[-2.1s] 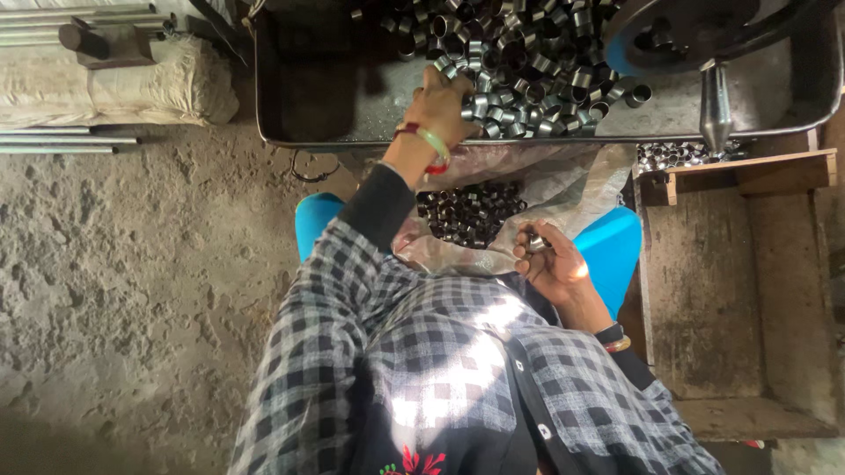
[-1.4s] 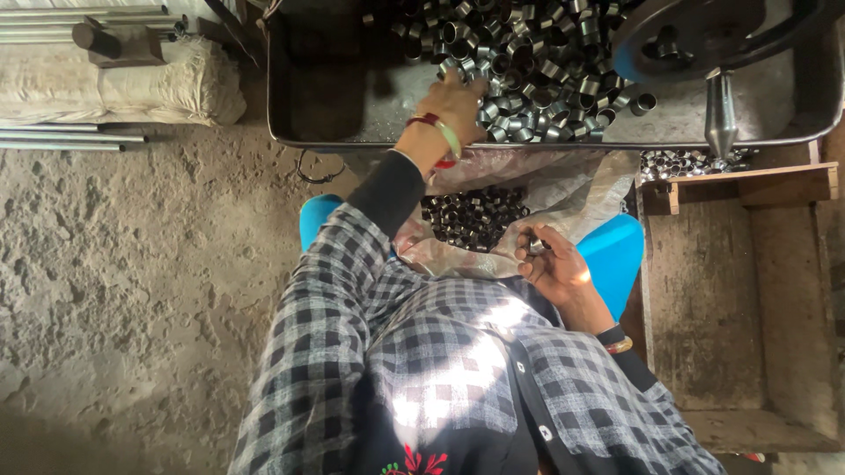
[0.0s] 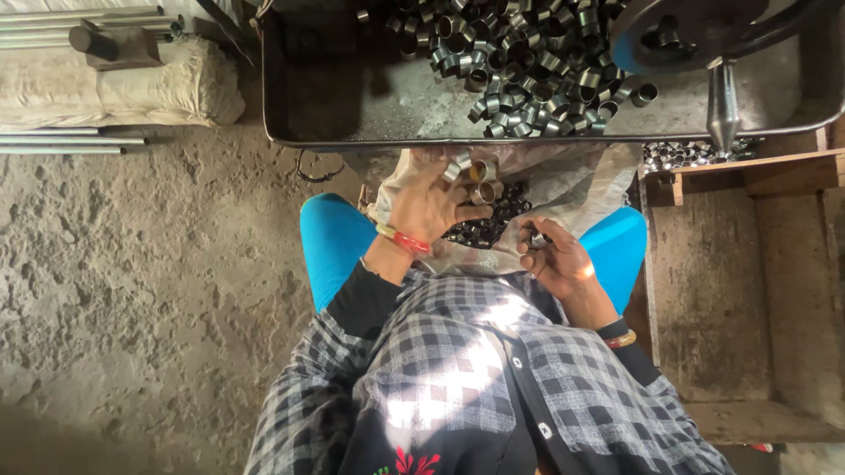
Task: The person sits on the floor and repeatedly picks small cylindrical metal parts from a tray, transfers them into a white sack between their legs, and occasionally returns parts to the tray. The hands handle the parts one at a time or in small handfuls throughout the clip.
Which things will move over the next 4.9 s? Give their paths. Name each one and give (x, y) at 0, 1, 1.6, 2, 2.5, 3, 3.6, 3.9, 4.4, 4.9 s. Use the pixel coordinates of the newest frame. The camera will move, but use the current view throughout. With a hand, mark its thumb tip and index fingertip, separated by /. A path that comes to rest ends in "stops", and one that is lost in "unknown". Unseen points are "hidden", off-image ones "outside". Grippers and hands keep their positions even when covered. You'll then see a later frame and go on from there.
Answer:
small bunch of steel rings: (537, 239) (520, 239) (521, 232) (519, 248) (517, 249) (523, 245) (527, 243) (507, 240) (508, 243) (521, 243)
handful of steel rings: (473, 177) (492, 219) hidden hidden hidden hidden hidden hidden hidden hidden
handful of steel rings: hidden hidden hidden (412, 33) (419, 80) (448, 108) (475, 210) (497, 224) hidden hidden
left hand: (440, 162)/(459, 159) (508, 241)/(504, 203) (519, 239)/(527, 186) (430, 59)/(406, 20) (424, 77)/(421, 44) (415, 93)/(447, 64) (475, 213)/(479, 205) (492, 216)/(504, 190) (490, 217)/(504, 197) (508, 246)/(511, 206)
right hand: (543, 221)/(531, 225) (531, 230)/(510, 221) (518, 221)/(511, 216) (518, 232)/(506, 229) (516, 229)/(508, 228) (527, 226)/(515, 227) (531, 224)/(516, 221) (515, 229)/(499, 222) (514, 224)/(499, 214) (523, 229)/(510, 221)

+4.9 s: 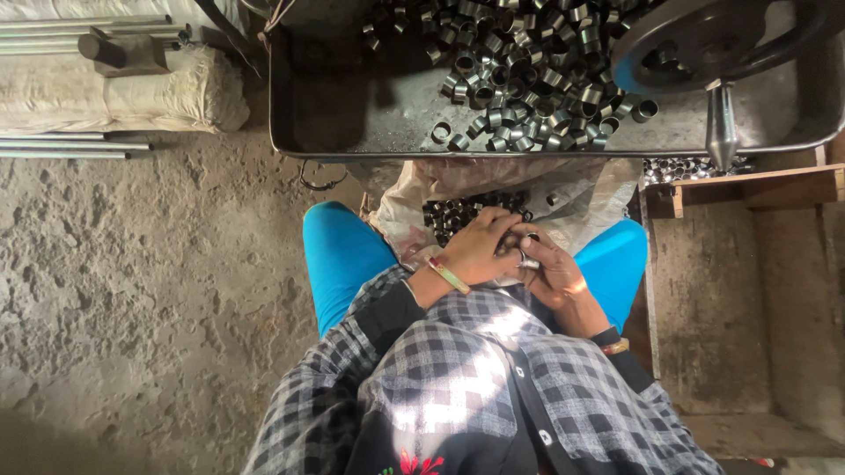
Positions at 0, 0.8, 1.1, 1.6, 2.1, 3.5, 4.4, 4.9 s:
small bunch of steel rings: (527, 255) (515, 258) (514, 257) (509, 258) (519, 256) (518, 251) (523, 257) (525, 254)
handful of steel rings: hidden (472, 97) (470, 97) (481, 92) (455, 103) (483, 187) hidden hidden
left hand: (514, 257)/(517, 218) (492, 132)/(468, 73) (465, 132)/(472, 103) (475, 119)/(494, 102) (460, 109)/(464, 80) (472, 203)/(478, 186) (534, 134)/(503, 102) (469, 141)/(458, 96)
right hand: (529, 241)/(516, 233) (517, 254)/(509, 243) (516, 251)/(507, 242) (510, 254)/(502, 245) (522, 249)/(515, 240) (522, 244)/(512, 237) (526, 249)/(516, 238) (530, 247)/(520, 239)

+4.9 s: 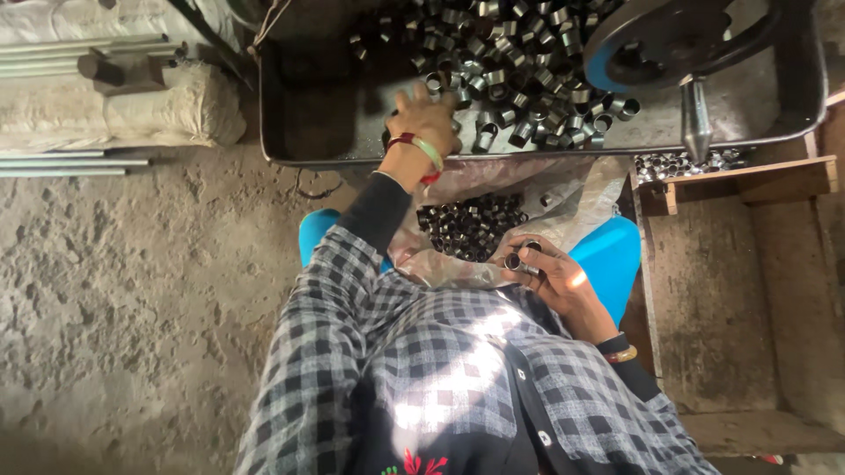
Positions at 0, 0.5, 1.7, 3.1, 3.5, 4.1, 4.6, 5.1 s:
small bunch of steel rings: (522, 257) (518, 258) (514, 256) (522, 266) (522, 254) (519, 227) hidden hidden
handful of steel rings: (436, 106) (492, 96) (434, 96) (504, 237) hidden hidden hidden hidden
left hand: (462, 146)/(450, 102) (516, 146)/(512, 107) (399, 91)/(426, 61) (509, 240)/(530, 208) (524, 219)/(531, 194) (479, 125)/(489, 117) (504, 117)/(484, 53) (468, 96)/(481, 70)
right hand: (526, 250)/(516, 242) (522, 251)/(513, 242) (517, 248)/(508, 241) (531, 238)/(505, 232) (552, 220)/(519, 216) (570, 204)/(515, 202) (600, 148)/(625, 129) (573, 138)/(616, 99)

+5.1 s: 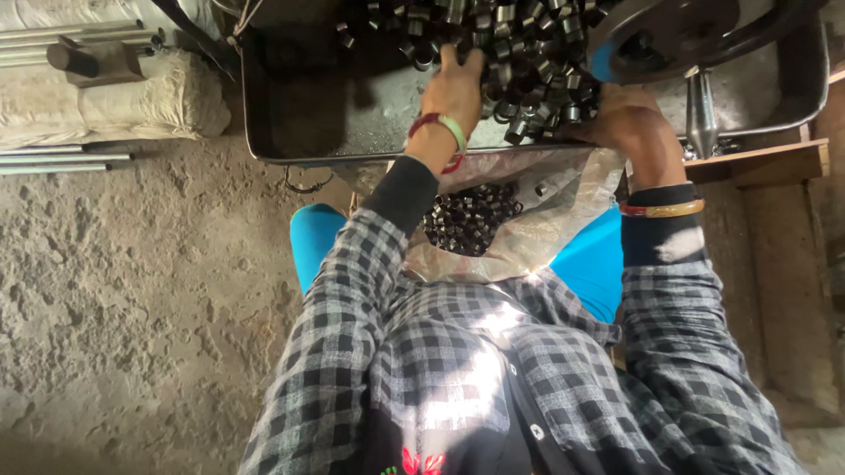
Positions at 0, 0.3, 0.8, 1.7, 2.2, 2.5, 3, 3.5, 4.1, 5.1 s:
handful of steel rings: (462, 55) (456, 75) (436, 103) (490, 202) (489, 212) (494, 234) (494, 237) (482, 229) (443, 197) (441, 81)
handful of steel rings: hidden hidden hidden (532, 150) (562, 161) (506, 220) (513, 223) (805, 186) hidden hidden
left hand: (456, 91)/(469, 63) (454, 84)/(455, 57) (418, 105)/(434, 71) (479, 171)/(506, 169) (511, 211)/(502, 190) (483, 188)/(510, 199) (495, 197)/(510, 212) (474, 197)/(501, 209) (439, 161)/(451, 172) (448, 81)/(437, 86)
right hand: (566, 132)/(608, 89) (582, 118)/(613, 69) (601, 107)/(616, 79) (539, 162)/(549, 132) (558, 178)/(562, 156) (506, 231)/(518, 199) (506, 237)/(516, 206) (723, 197)/(764, 182) outside (568, 68)/(602, 45)

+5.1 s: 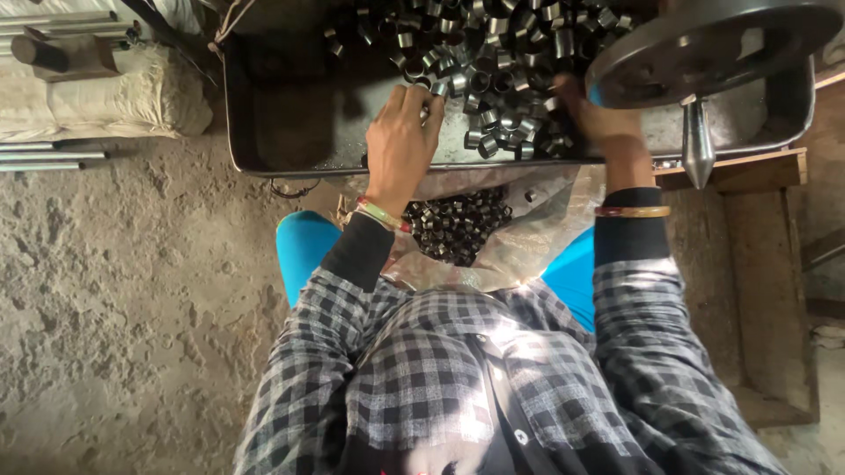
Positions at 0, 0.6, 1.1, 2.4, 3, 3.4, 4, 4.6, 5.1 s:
handful of steel rings: hidden (414, 114) (472, 227) (480, 254) hidden hidden hidden hidden hidden
handful of steel rings: hidden hidden (570, 157) (505, 229) hidden hidden hidden hidden hidden
handful of steel rings: hidden hidden hidden hidden hidden hidden (582, 148) (496, 244) (503, 253)
left hand: (440, 100)/(428, 104) (404, 87)/(416, 94) (465, 191)/(500, 195) (487, 229)/(502, 224) (450, 243)/(447, 208) (458, 247)/(460, 221) (469, 225)/(492, 210) (462, 231)/(479, 200) (472, 226)/(498, 223)
right hand: (560, 83)/(593, 61) (577, 68)/(589, 69) (608, 92)/(587, 117) (519, 192)/(502, 183) (563, 129)/(612, 72) (529, 159)/(560, 85) (575, 150)/(579, 116) (493, 252)/(486, 213) (515, 245)/(504, 223)

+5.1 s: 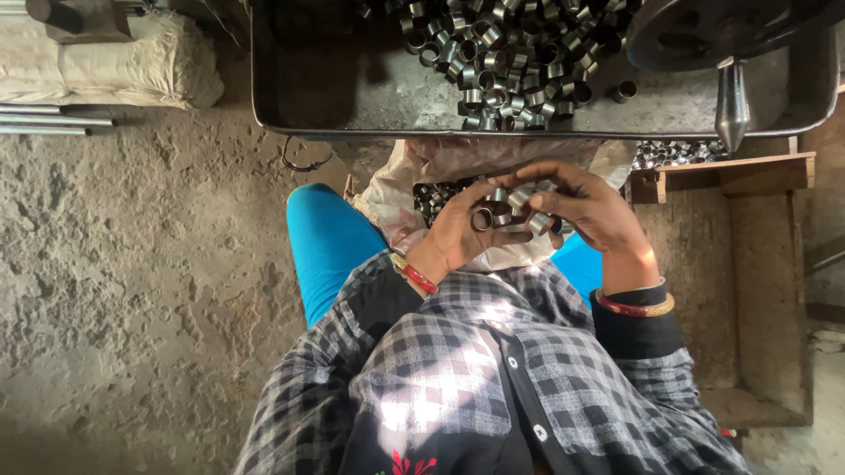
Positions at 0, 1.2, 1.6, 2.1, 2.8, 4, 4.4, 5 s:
handful of steel rings: (520, 208) (555, 222) (552, 222) (548, 225) (542, 226) (543, 228) (544, 226) (550, 198)
handful of steel rings: hidden (467, 72) (462, 61) (440, 44) (469, 91) hidden hidden hidden
left hand: (490, 181)/(516, 182) (490, 126)/(482, 78) (463, 119)/(474, 65) (420, 53)/(431, 23) (452, 126)/(471, 68) (467, 218)/(475, 193) (473, 205)/(477, 195) (482, 192)/(497, 192)
right hand: (535, 198)/(524, 177) (584, 194)/(543, 192) (568, 197)/(539, 196) (560, 203)/(536, 199) (550, 205)/(530, 201) (549, 207)/(531, 203) (550, 205)/(532, 201) (539, 184)/(528, 165)

